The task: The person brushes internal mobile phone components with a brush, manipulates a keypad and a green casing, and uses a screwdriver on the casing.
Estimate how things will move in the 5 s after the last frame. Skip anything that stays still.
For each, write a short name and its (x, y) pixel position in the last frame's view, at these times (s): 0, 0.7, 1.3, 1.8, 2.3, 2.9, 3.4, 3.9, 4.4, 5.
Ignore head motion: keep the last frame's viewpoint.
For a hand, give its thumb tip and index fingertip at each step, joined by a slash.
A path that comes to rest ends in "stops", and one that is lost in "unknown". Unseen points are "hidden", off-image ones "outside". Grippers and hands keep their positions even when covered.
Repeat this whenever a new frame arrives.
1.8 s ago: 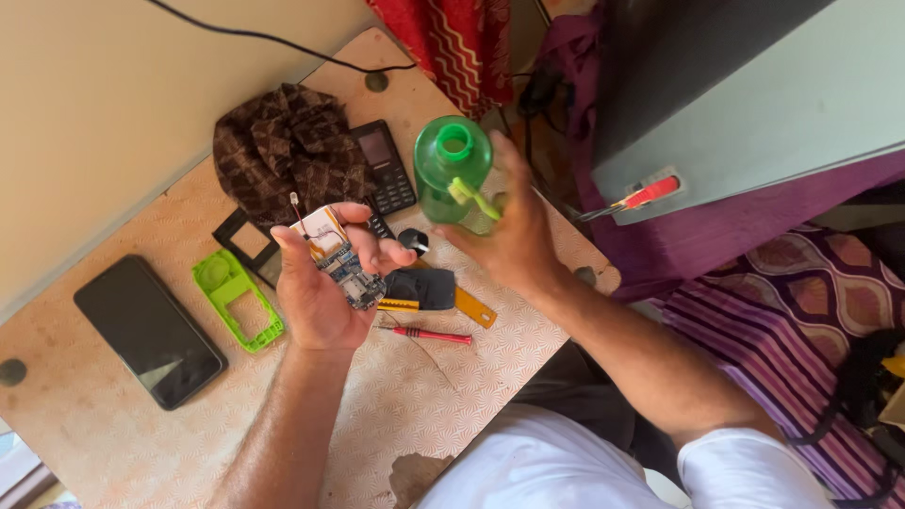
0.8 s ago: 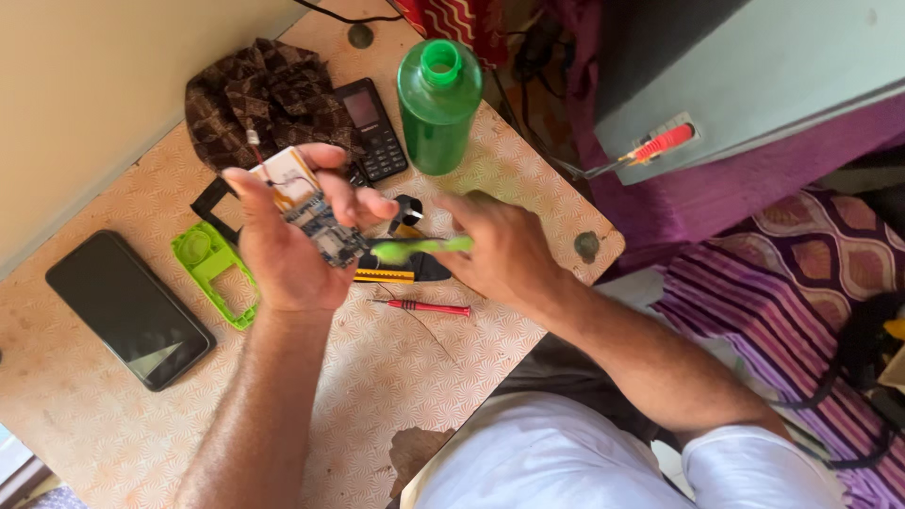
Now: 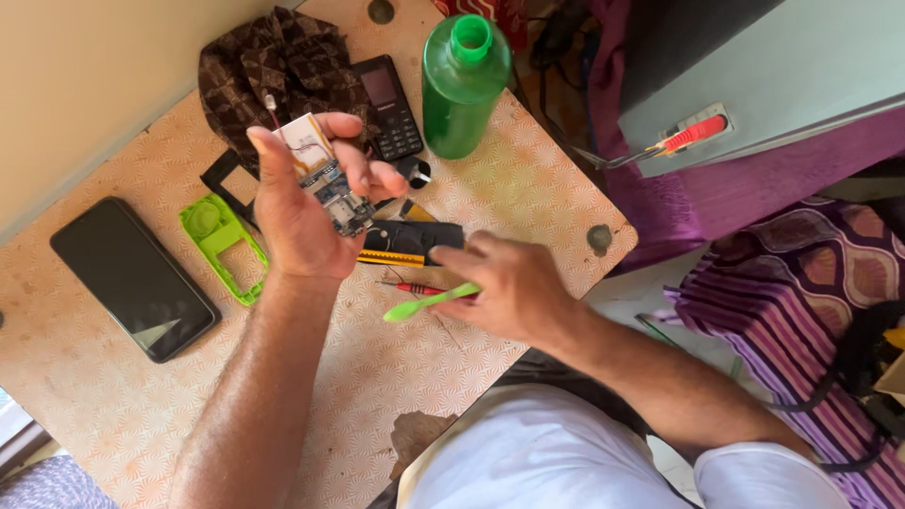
phone circuit board with screen: (325, 175) (313, 179) (330, 192) (377, 209) (393, 222) (394, 222) (382, 220) stops
green toothbrush: (455, 294) (430, 267) (434, 242) (482, 249) (483, 269) (464, 257) (471, 257) (465, 265) (454, 269) (450, 256)
yellow utility knife: (386, 257) (373, 236) (391, 215) (351, 217) (308, 218) stops
red screwdriver: (420, 290) (405, 250) (417, 231) (461, 225) stops
black phone back cover: (413, 240) (399, 214) (424, 199) (445, 197) stops
left hand: (246, 137)/(348, 129) (233, 139)/(338, 135) (257, 157)/(356, 149) (308, 168)/(412, 169) (333, 185)/(430, 185) (332, 181)/(435, 186) (313, 181)/(419, 181) (320, 185)/(424, 182) (307, 182)/(415, 178) (310, 185)/(417, 182)
right hand: (443, 312)/(443, 258) (413, 273)/(418, 221) (423, 252)/(429, 200) (498, 260)/(489, 226) (507, 280)/(490, 258) (493, 273)/(463, 252) (507, 270)/(471, 253) (500, 280)/(471, 257) (489, 281)/(457, 261) (487, 268)/(452, 246)

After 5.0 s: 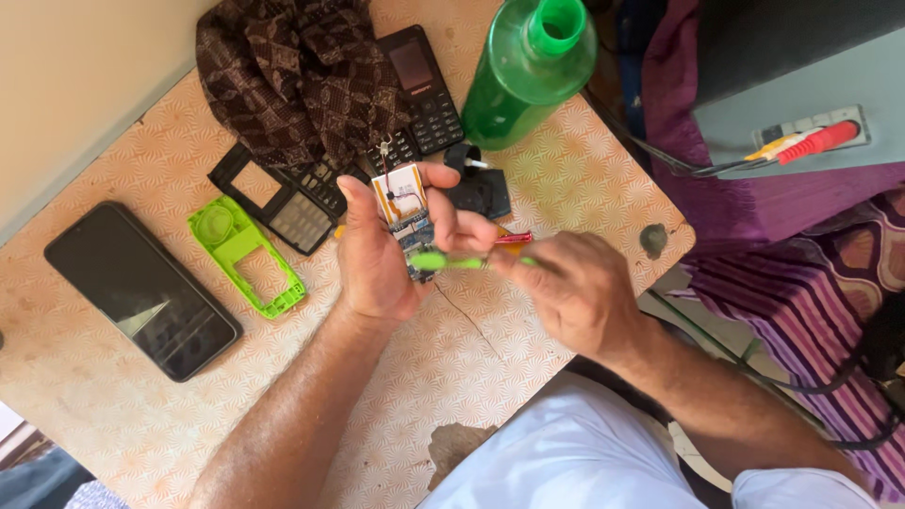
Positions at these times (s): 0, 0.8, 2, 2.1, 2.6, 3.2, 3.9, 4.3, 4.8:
phone circuit board with screen: (409, 222) (412, 222) (414, 219) (416, 218) (413, 220) (378, 256) (347, 307) (334, 316) (326, 307)
green toothbrush: (488, 262) (484, 240) (478, 232) (476, 235) (473, 235) (431, 266) (413, 305) (419, 314) (415, 336)
left hand: (333, 180)/(451, 177) (336, 183)/(451, 179) (339, 181)/(450, 171) (340, 179)/(451, 170) (338, 182)/(452, 172) (291, 222)/(412, 199) (259, 290)/(375, 245) (243, 299)/(364, 256) (230, 300)/(355, 252)
right hand: (526, 273)/(494, 253) (516, 249)/(495, 229) (520, 249)/(490, 228) (519, 248)/(489, 227) (512, 244)/(486, 227) (469, 272)/(445, 257) (453, 312)/(420, 309) (462, 319)/(425, 316) (454, 334)/(414, 332)

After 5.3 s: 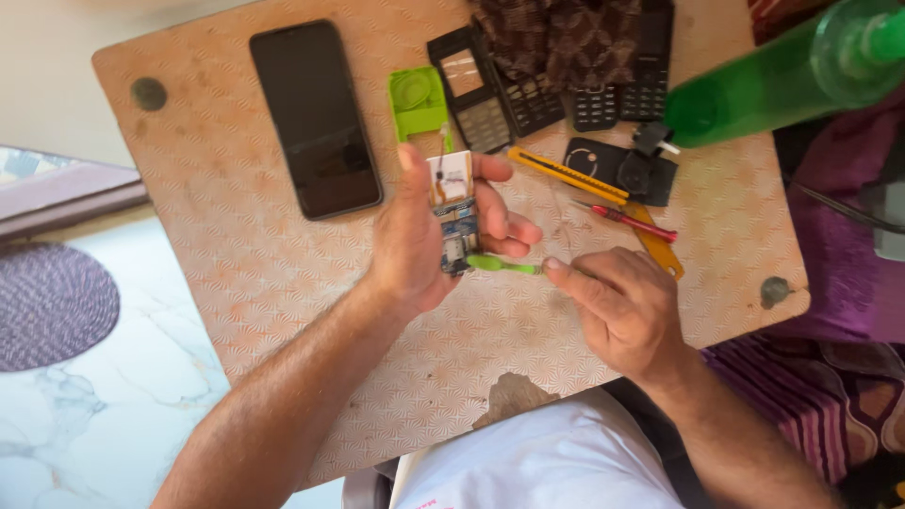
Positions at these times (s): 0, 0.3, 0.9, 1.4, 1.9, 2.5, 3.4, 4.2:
phone circuit board with screen: (454, 212) (451, 209) (463, 211) (462, 213) (482, 216) (485, 212) (502, 205) (509, 205)
green toothbrush: (534, 269) (523, 274) (534, 277) (602, 265) (587, 232) (565, 225) (597, 212) (614, 230)
left hand: (389, 148)/(501, 172) (388, 148)/(498, 168) (401, 149)/(502, 168) (368, 142)/(508, 165) (386, 143)/(526, 168) (457, 163)/(520, 161) (478, 202)/(506, 154) (493, 202)/(502, 150)
right hand: (571, 280)/(546, 264) (562, 286)/(538, 268) (558, 286)/(542, 271) (614, 279)/(621, 260) (602, 249)/(606, 229) (560, 256)/(560, 213) (602, 242)/(606, 211) (535, 241)/(539, 209)

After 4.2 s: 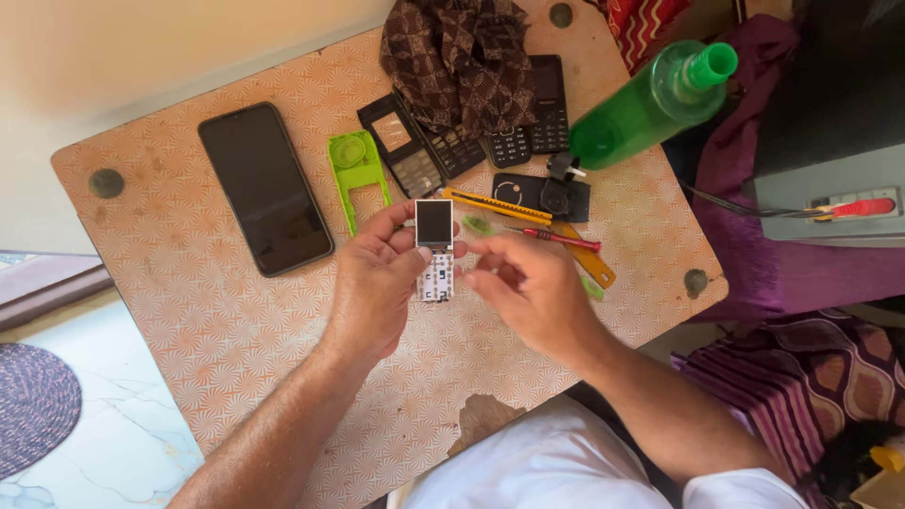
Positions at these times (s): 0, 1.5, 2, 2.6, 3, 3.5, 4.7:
phone circuit board with screen: (434, 250) (460, 286) stops
green phone casing: (361, 181) (361, 181) (351, 168) (408, 318) (414, 327) (432, 333) (429, 291)
black smartphone: (266, 188) (249, 168) (247, 164) (249, 165) (252, 160) (257, 175) (257, 175)
left hand: (428, 251)/(430, 206) (319, 202)/(285, 170) (325, 200)/(258, 162) (304, 201)/(226, 159) (310, 186)/(241, 161) (423, 337)/(382, 286) (440, 291)/(469, 260)
right hand: (469, 279)/(468, 251) (354, 228)/(387, 187) (324, 215)/(359, 174) (408, 369)/(428, 324) (406, 377)/(431, 333) (459, 340)/(477, 310) (464, 327)/(485, 307)

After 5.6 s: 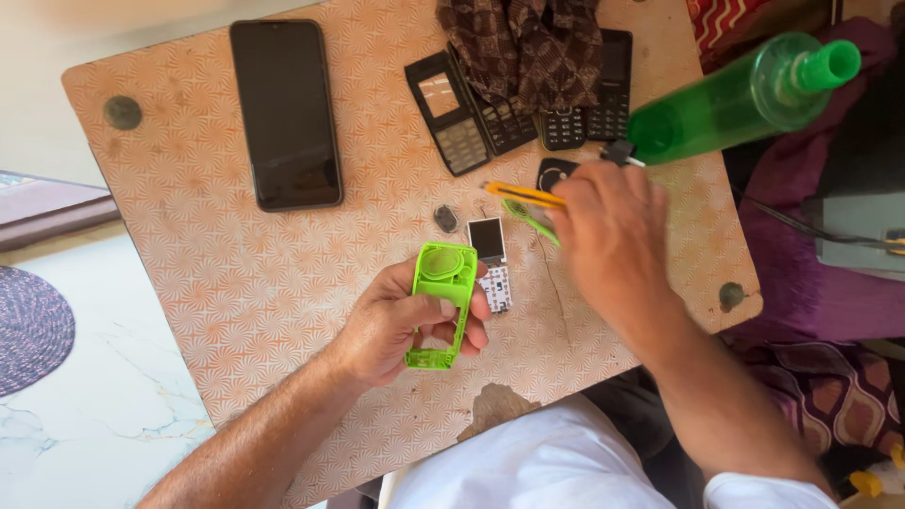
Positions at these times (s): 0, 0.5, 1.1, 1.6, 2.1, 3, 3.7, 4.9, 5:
yellow utility knife: (544, 199) (537, 278) (530, 275) (627, 316) (521, 311) (507, 299) (513, 287) (495, 289) (496, 291)
right hand: (538, 203)/(545, 178) (531, 291)/(507, 273) (521, 275)/(509, 274) (587, 275)/(583, 238) (489, 287)/(489, 269) (469, 273)/(467, 257) (477, 263)/(472, 247) (455, 261)/(457, 239) (453, 262)/(455, 240)

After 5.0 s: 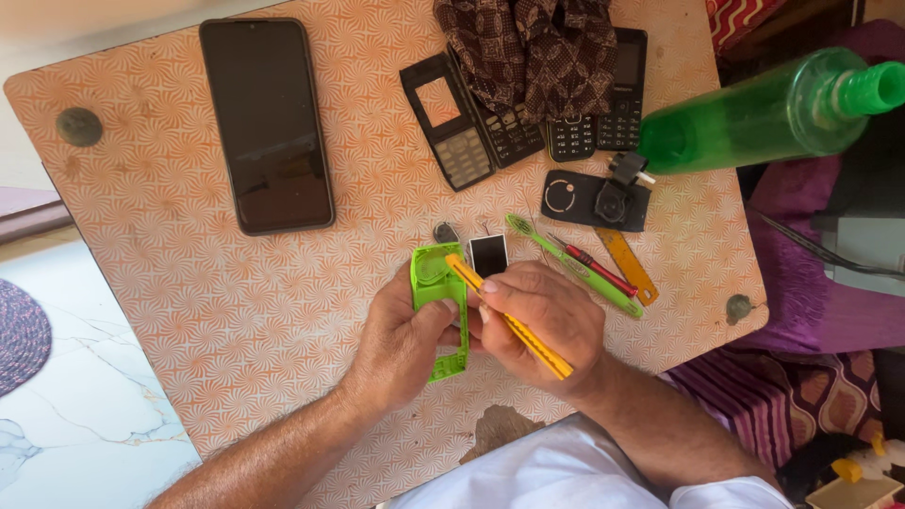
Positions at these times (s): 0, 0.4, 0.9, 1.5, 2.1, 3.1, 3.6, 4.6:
green toothbrush: (574, 266) (574, 266) (574, 266) (574, 266) (574, 266) (574, 266) (574, 266) (527, 280)
green phone casing: (438, 311) (441, 310) (440, 308) (438, 309) (446, 310) (443, 307) (382, 258) (414, 280)
yellow utility knife: (509, 317) (499, 314) (503, 312) (508, 309) (502, 315) (547, 314) (531, 383) (468, 393)
left hand: (449, 302)/(465, 273) (447, 301)/(462, 271) (447, 300)/(461, 269) (445, 304)/(463, 275) (456, 301)/(470, 273) (451, 300)/(468, 276) (394, 253)/(403, 209) (422, 288)/(447, 245)
right hand: (463, 287)/(468, 269) (459, 288)/(463, 273) (466, 286)/(463, 271) (465, 282)/(465, 265) (472, 289)/(471, 275) (496, 278)/(500, 275) (501, 382)/(488, 373) (547, 285)/(546, 272)

